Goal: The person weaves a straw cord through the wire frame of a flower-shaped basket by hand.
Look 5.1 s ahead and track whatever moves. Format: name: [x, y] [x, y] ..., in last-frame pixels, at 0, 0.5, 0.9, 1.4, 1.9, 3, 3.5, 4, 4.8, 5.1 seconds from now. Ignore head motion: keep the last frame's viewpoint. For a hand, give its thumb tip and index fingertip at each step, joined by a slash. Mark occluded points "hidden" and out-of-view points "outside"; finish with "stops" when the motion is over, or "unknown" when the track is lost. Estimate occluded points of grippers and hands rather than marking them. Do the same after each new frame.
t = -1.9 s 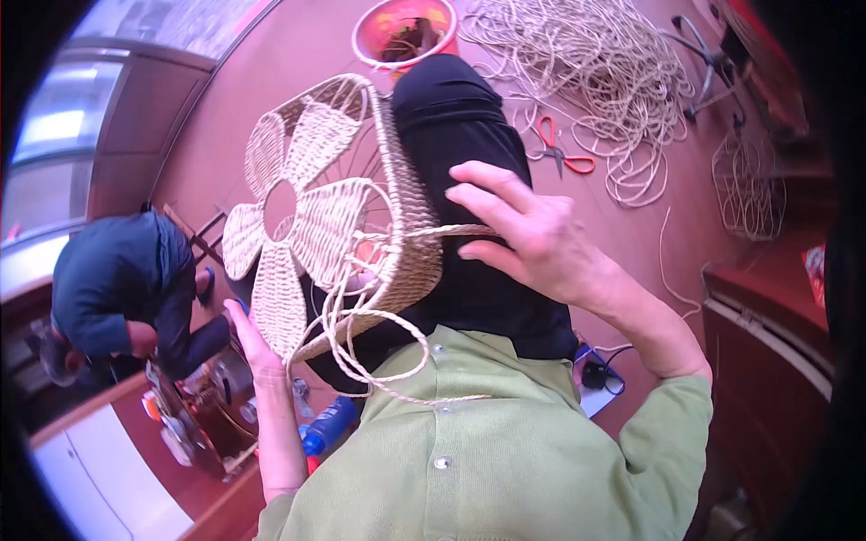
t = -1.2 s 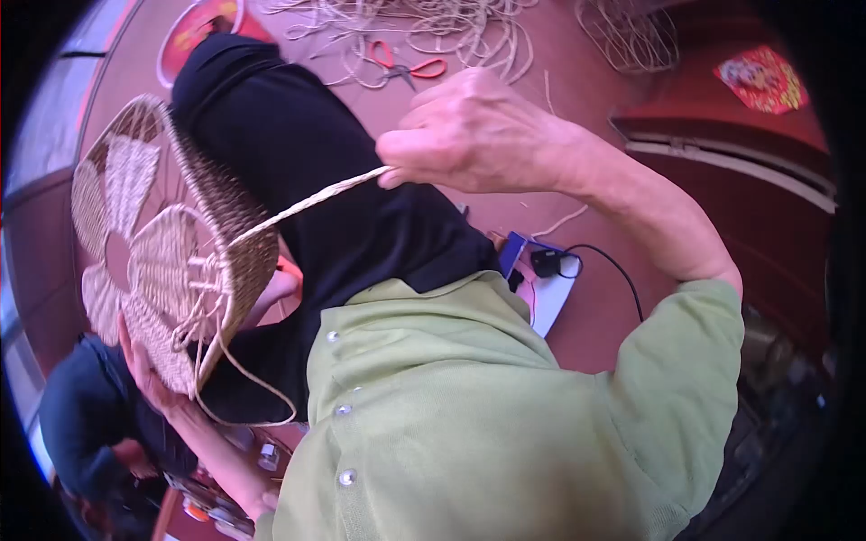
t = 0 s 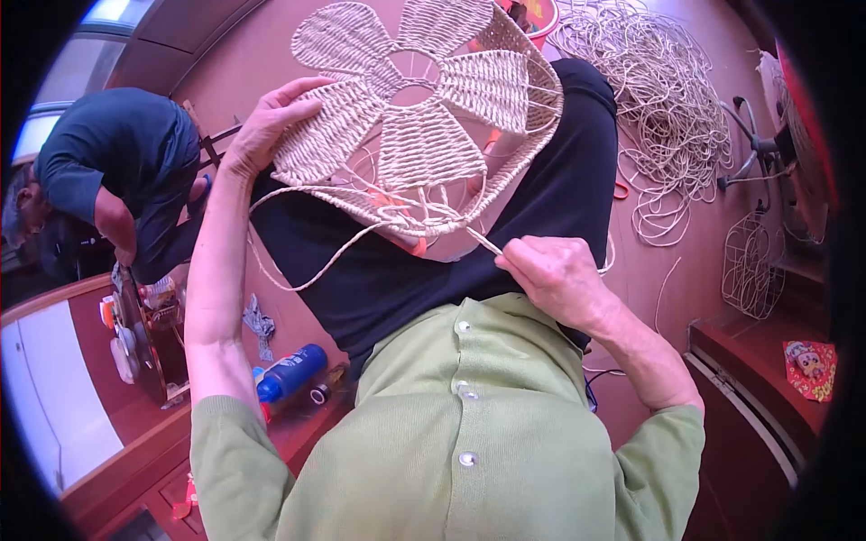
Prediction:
straw weaving cord: [467, 233] [481, 234] [469, 234] [586, 291] [469, 243] [482, 220] [486, 223] [466, 185] [451, 183] [532, 172]
left hand: [318, 103]/[334, 84] [334, 234]/[331, 218] [383, 209]/[373, 198] [299, 191]/[285, 168] [400, 243]/[372, 210] [443, 235]/[411, 216] [455, 232]/[447, 211] [471, 230]/[462, 214] [477, 219]/[456, 208] [473, 221]/[465, 210]
right hand: [501, 264]/[523, 263] [587, 276]/[606, 273] [537, 252]/[555, 288] [783, 313]/[779, 312] [489, 279]/[502, 267] [502, 226]/[529, 226] [508, 226]/[513, 230] [448, 160]/[443, 155] [374, 133]/[384, 148] [394, 136]/[412, 138]

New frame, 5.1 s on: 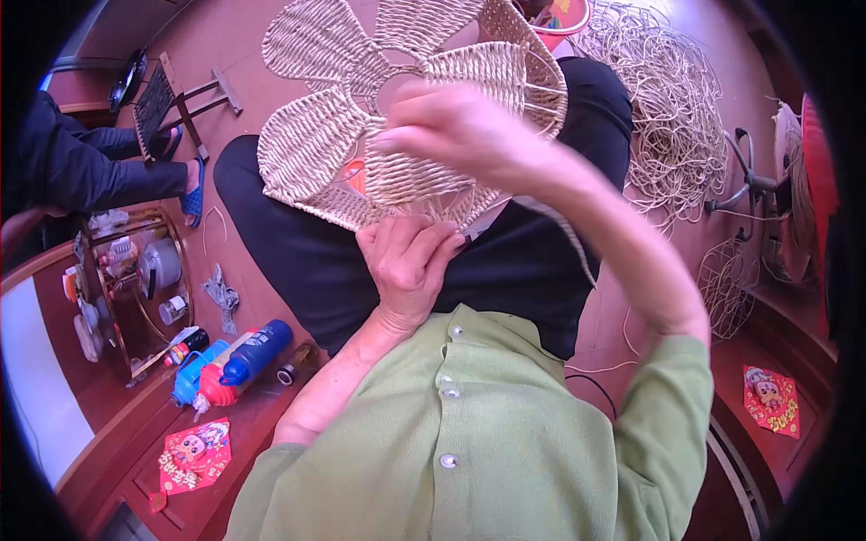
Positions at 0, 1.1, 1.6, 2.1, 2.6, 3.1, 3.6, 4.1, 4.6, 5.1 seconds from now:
flower-shaped woven basket: [410, 105] [419, 110] [405, 130] [405, 130] [405, 130] [405, 130] [405, 130] [407, 112] stops
straw weaving cord: [541, 210] [409, 256] [416, 272] [404, 270] [304, 235] [98, 259] [429, 219] [504, 153] [489, 159] [302, 225]
left hand: [456, 239]/[450, 227] [435, 222]/[445, 159] [429, 365]/[456, 368] [393, 206]/[387, 183] [176, 264]/[173, 246] [175, 490]/[200, 430] [410, 214]/[413, 197] [372, 217]/[364, 208] [379, 223]/[358, 205] [104, 322]/[91, 319]
right hand: [379, 142]/[400, 140] [464, 239]/[458, 224] [522, 323]/[501, 265] [508, 265]/[503, 254] [499, 166]/[493, 124] [300, 500]/[234, 413] [443, 251]/[438, 210] [424, 244]/[410, 217] [406, 253]/[405, 238] [611, 188]/[617, 175]

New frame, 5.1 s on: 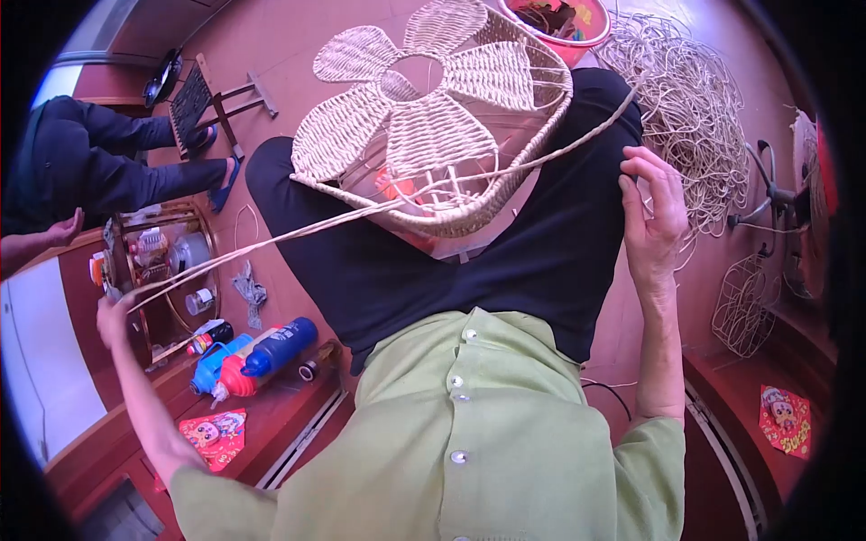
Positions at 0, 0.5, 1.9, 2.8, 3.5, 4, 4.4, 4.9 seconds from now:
flower-shaped woven basket: [430, 111] [430, 108] [439, 130] [419, 135] [441, 124] stops
straw weaving cord: [332, 223] [415, 209] [408, 259] [444, 210] [537, 228] [526, 221] [302, 283] [377, 253]
left hand: [129, 300]/[115, 297] [400, 226]/[399, 213] [398, 273]/[400, 262] [365, 230]/[358, 219] [409, 231]/[400, 181] [376, 224]/[368, 168] [104, 361]/[97, 363] [353, 281]/[346, 264]
right hand: [625, 177]/[629, 164] [521, 196]/[525, 170] [470, 261]/[457, 231] [704, 71]/[713, 90] [449, 247]/[445, 234] [437, 236]/[436, 222] [579, 186]/[582, 175] [440, 254]/[427, 232]

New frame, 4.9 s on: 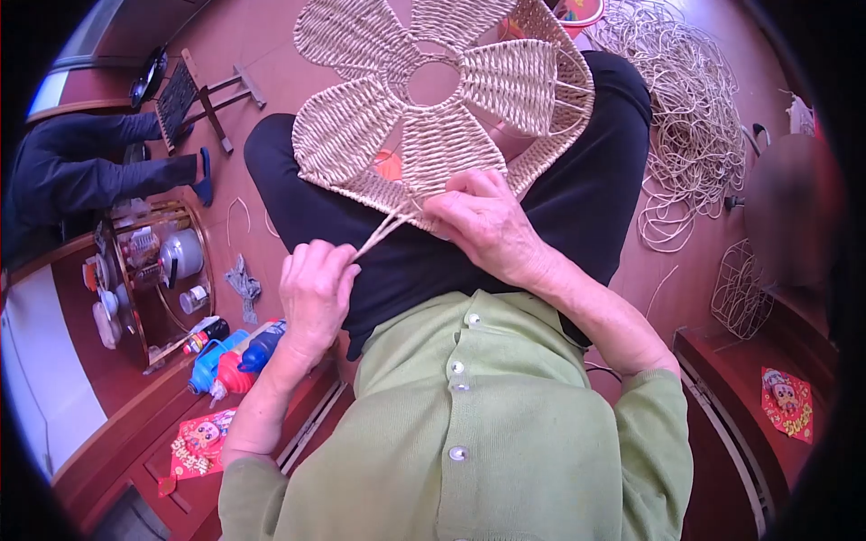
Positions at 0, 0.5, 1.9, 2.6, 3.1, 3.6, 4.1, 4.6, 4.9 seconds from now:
flower-shaped woven basket: [440, 103] [442, 109] [447, 106] [450, 98] [453, 95] [454, 94] [458, 92] stops
straw weaving cord: [376, 237] [297, 247] [422, 205] [430, 204] [345, 234] [360, 280] [376, 286] [500, 227] [493, 206]
left hand: [352, 266]/[345, 249] [200, 283]/[202, 275] [408, 201]/[409, 190] [421, 202]/[418, 199] [446, 203]/[444, 195] [443, 212]/[458, 198] [475, 241]/[472, 229] [476, 239]/[482, 227] [471, 207]/[479, 198]
right hand: [442, 234]/[429, 211] [485, 230]/[492, 215] [467, 208]/[486, 218] [475, 190]/[471, 229] [470, 182]/[465, 228] [482, 190]/[464, 221] [477, 248]/[484, 228] [533, 242]/[525, 224] [521, 198]/[523, 181]

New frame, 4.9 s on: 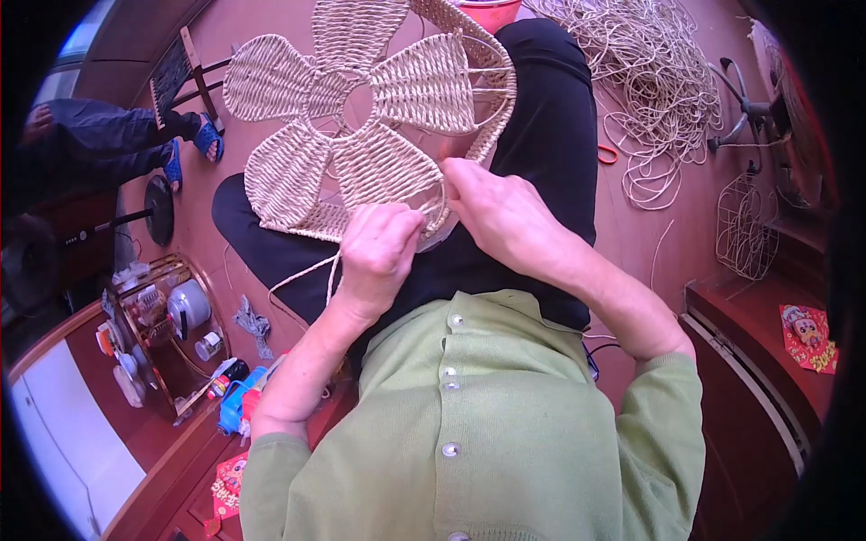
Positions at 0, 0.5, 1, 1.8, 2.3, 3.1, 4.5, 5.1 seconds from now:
flower-shaped woven basket: [372, 115] [361, 120] [369, 133] [374, 152] [373, 142] [360, 148] [358, 142] [357, 138]
straw weaving cord: [433, 216] [333, 265] [315, 274] [321, 293] [322, 276] [489, 176] [449, 261] [486, 147]
left hand: [414, 222]/[416, 213] [414, 215]/[420, 204] [414, 220]/[424, 207] [376, 195]/[399, 185] [394, 208]/[409, 200] [221, 144]/[224, 112] [409, 271]/[383, 245] [425, 252]/[404, 249]
right hand: [459, 202]/[457, 185] [471, 178]/[480, 166] [453, 258]/[442, 220] [434, 263]/[424, 210] [441, 240]/[433, 208] [722, 196]/[709, 187] [482, 280]/[490, 272] [389, 223]/[389, 209]

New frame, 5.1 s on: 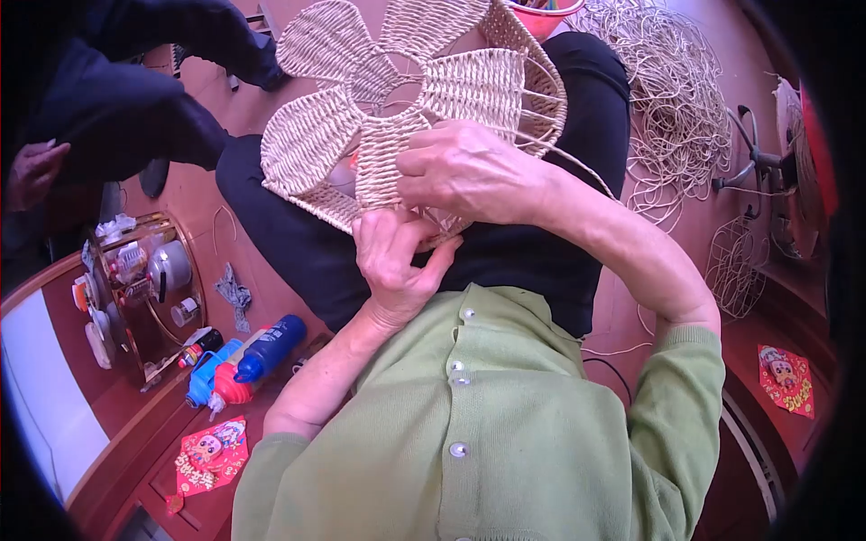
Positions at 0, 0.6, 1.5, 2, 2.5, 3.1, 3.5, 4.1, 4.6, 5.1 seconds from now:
straw weaving cord: [541, 146] [610, 149] [407, 295] [356, 319] [383, 220] [463, 293] [290, 274] [325, 239] [330, 252] [338, 252]
left hand: [454, 241]/[435, 234] [459, 233]/[452, 215] [413, 223]/[420, 168] [321, 323]/[316, 326] [328, 233]/[310, 175] [357, 210]/[357, 136] [76, 357]/[72, 355] [251, 245]/[258, 247] [319, 269]/[307, 226] [312, 244]/[304, 279]
right hand: [427, 203]/[431, 188] [640, 105]/[634, 82] [476, 254]/[457, 237] [350, 280]/[329, 269] [428, 241]/[424, 233] [391, 229]/[408, 217] [595, 133]/[596, 121] [472, 267]/[482, 224] [455, 240]/[468, 228] [453, 231]/[466, 221]

